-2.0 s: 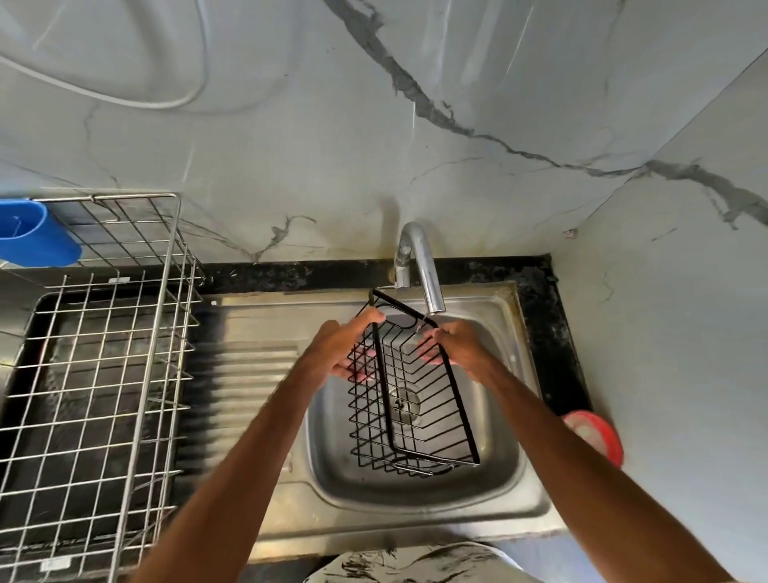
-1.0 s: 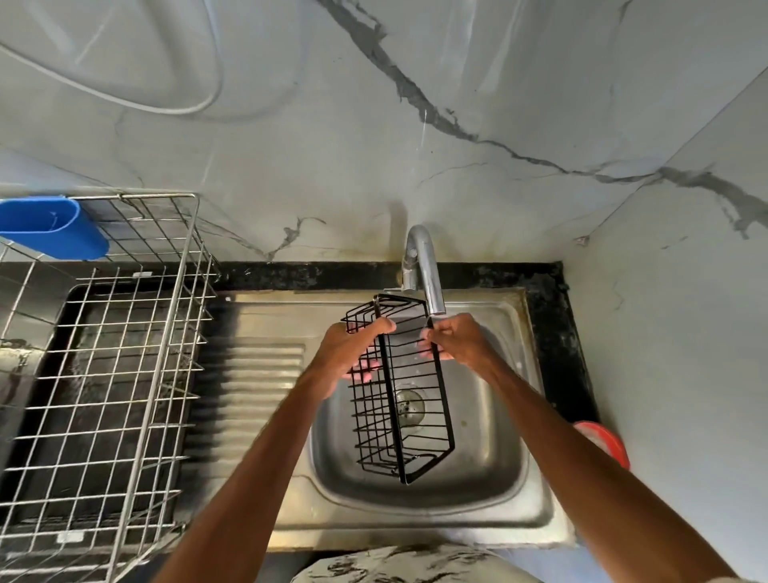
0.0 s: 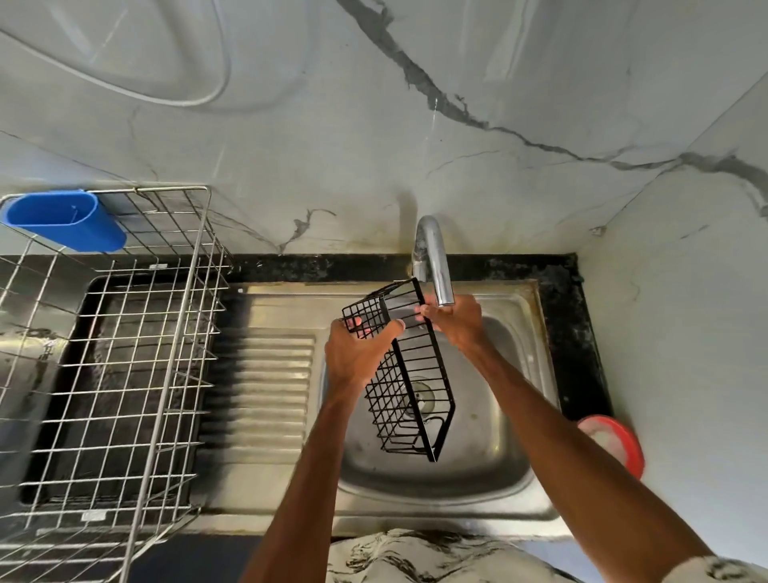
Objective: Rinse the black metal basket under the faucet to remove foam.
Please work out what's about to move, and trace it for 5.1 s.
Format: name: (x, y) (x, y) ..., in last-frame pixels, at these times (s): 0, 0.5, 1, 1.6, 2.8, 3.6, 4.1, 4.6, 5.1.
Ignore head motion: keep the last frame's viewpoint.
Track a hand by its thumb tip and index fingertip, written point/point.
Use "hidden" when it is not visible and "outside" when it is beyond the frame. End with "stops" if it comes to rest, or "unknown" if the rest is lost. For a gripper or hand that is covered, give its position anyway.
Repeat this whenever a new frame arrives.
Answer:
black wire basket: (402, 367) (413, 382) (417, 384) (419, 383) (407, 354) (400, 338) (392, 333) (396, 327) (390, 331)
left hand: (404, 319)/(379, 328) (407, 328)/(391, 346) (413, 319)/(399, 331) (416, 307)/(398, 329) (407, 302)/(388, 309) (396, 297)/(375, 295) (390, 287)/(369, 293) (384, 289)/(362, 291) (385, 289)/(358, 286)
right hand: (420, 311)/(425, 308) (430, 321)/(432, 318) (446, 359)/(424, 327) (425, 342)/(424, 300) (428, 382)/(414, 336) (422, 383)/(405, 345) (424, 394)/(414, 363) (428, 335)/(414, 295) (429, 366)/(416, 345)

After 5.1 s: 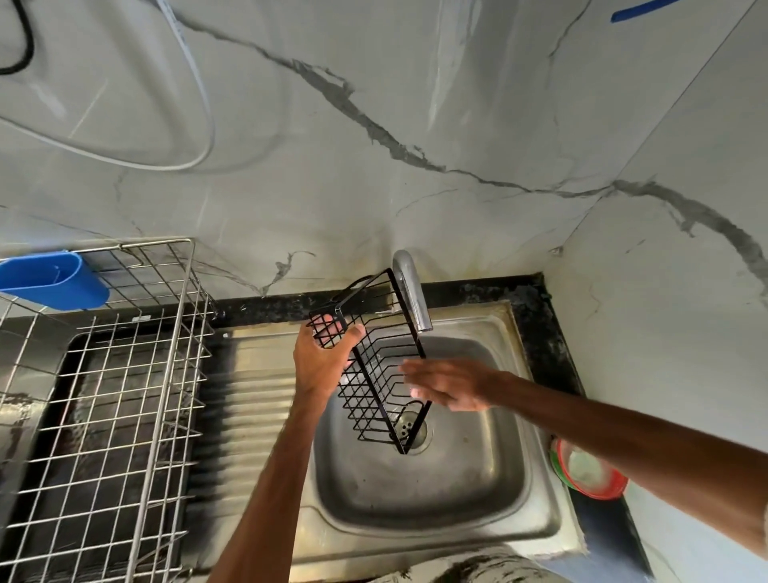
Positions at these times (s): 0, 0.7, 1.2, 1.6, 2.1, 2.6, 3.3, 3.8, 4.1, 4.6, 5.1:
black wire basket: (374, 361) (362, 356) (364, 365) (368, 363) (369, 363) (367, 361) (360, 349) (356, 343) (356, 340) (352, 339) (355, 356)
left hand: (365, 321)/(341, 320) (345, 352)/(321, 344) (327, 346)/(296, 330) (341, 352)/(308, 341) (348, 357)/(312, 345) (353, 359)/(314, 348) (349, 347)/(307, 328) (329, 332)/(294, 320) (339, 325)/(295, 311) (328, 331)/(293, 318) (359, 367)/(306, 353)
right hand: (415, 392)/(401, 372) (420, 375)/(419, 378) (418, 349)/(413, 354) (409, 342)/(410, 347) (417, 353)/(422, 360) (420, 360)/(415, 354) (407, 364)/(390, 333) (399, 382)/(386, 370) (405, 357)/(397, 326) (404, 367)/(395, 369) (398, 368)/(391, 375)

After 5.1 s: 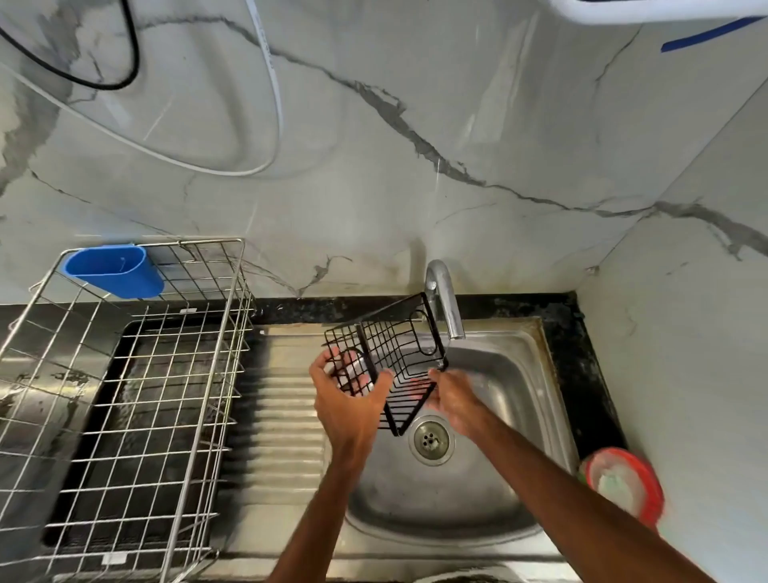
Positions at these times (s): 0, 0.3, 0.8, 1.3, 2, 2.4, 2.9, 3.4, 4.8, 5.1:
black wire basket: (388, 358) (403, 379) (414, 396) (410, 383) (411, 381) (415, 371) (419, 375) (411, 350) (419, 376) (466, 415)
left hand: (394, 367)/(344, 351) (353, 359)/(357, 373) (418, 342)/(386, 358) (418, 353)/(376, 347) (412, 359)/(373, 345) (407, 354)/(380, 346) (416, 358)/(388, 346) (402, 346)/(377, 332) (390, 362)/(385, 357) (429, 392)/(437, 397)
right hand: (426, 374)/(419, 381) (441, 368)/(432, 372) (442, 363)/(433, 371) (430, 368)/(425, 342) (424, 373)/(423, 330) (437, 404)/(425, 362) (428, 397)/(425, 348) (440, 382)/(424, 347) (463, 360)/(466, 361) (442, 394)/(460, 358)

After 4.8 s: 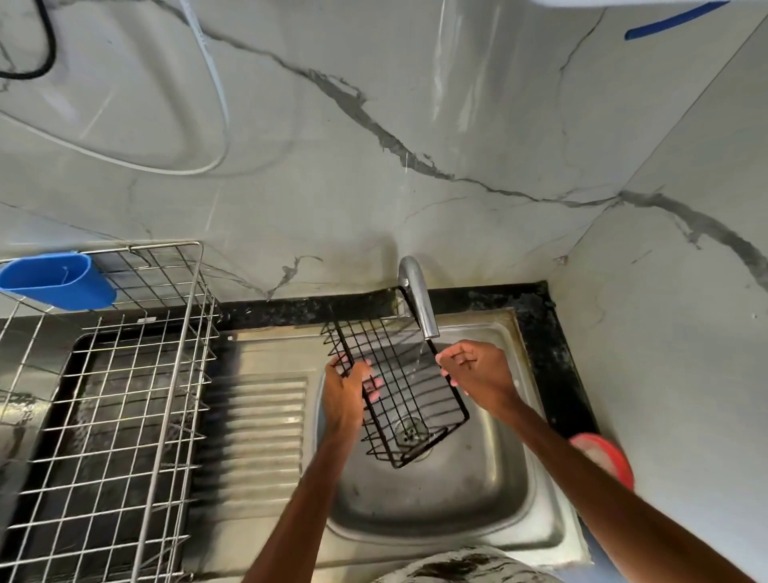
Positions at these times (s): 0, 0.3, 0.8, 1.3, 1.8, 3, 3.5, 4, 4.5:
black wire basket: (395, 377) (444, 413) (439, 392) (431, 393) (434, 383) (421, 367) (431, 365) (409, 394) (369, 399)
left hand: (365, 364)/(359, 359) (406, 393)/(414, 397) (396, 384)/(408, 395) (385, 376)/(400, 384) (388, 367)/(407, 374) (385, 357)/(398, 351) (391, 352)/(405, 342) (366, 379)/(379, 379) (328, 390)/(336, 389)
right hand: (439, 358)/(441, 359) (419, 393)/(436, 355) (416, 358)/(432, 332) (399, 370)/(408, 336) (403, 366)/(417, 335) (450, 331)/(409, 352) (428, 351)/(406, 376) (410, 404)/(403, 409) (423, 367)/(411, 372)

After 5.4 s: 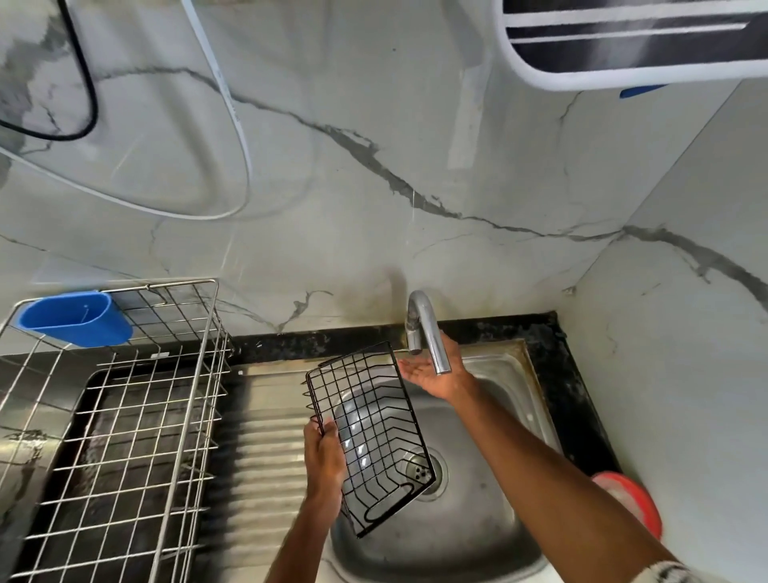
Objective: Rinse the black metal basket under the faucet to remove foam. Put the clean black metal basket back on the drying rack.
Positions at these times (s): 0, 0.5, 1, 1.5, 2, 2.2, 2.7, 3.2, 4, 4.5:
black wire basket: (370, 435) (365, 432) (392, 468) (413, 506) (408, 509) (402, 490) (369, 408) (363, 443) (122, 431) (10, 528)
left hand: (329, 425)/(335, 424) (330, 422)/(333, 427) (410, 456)/(367, 453) (375, 458)/(403, 477) (403, 520)/(418, 523) (364, 503)/(308, 450) (315, 489)/(305, 389) (334, 489)/(324, 447) (64, 469)/(79, 447) outside
right hand: (433, 330)/(408, 356) (454, 330)/(416, 338) (401, 446)/(402, 428) (388, 519)/(435, 423) (396, 502)/(469, 427) (411, 499)/(470, 430) (423, 434)/(468, 351) (402, 445)/(420, 393) (115, 419)/(207, 391) outside/(93, 465)

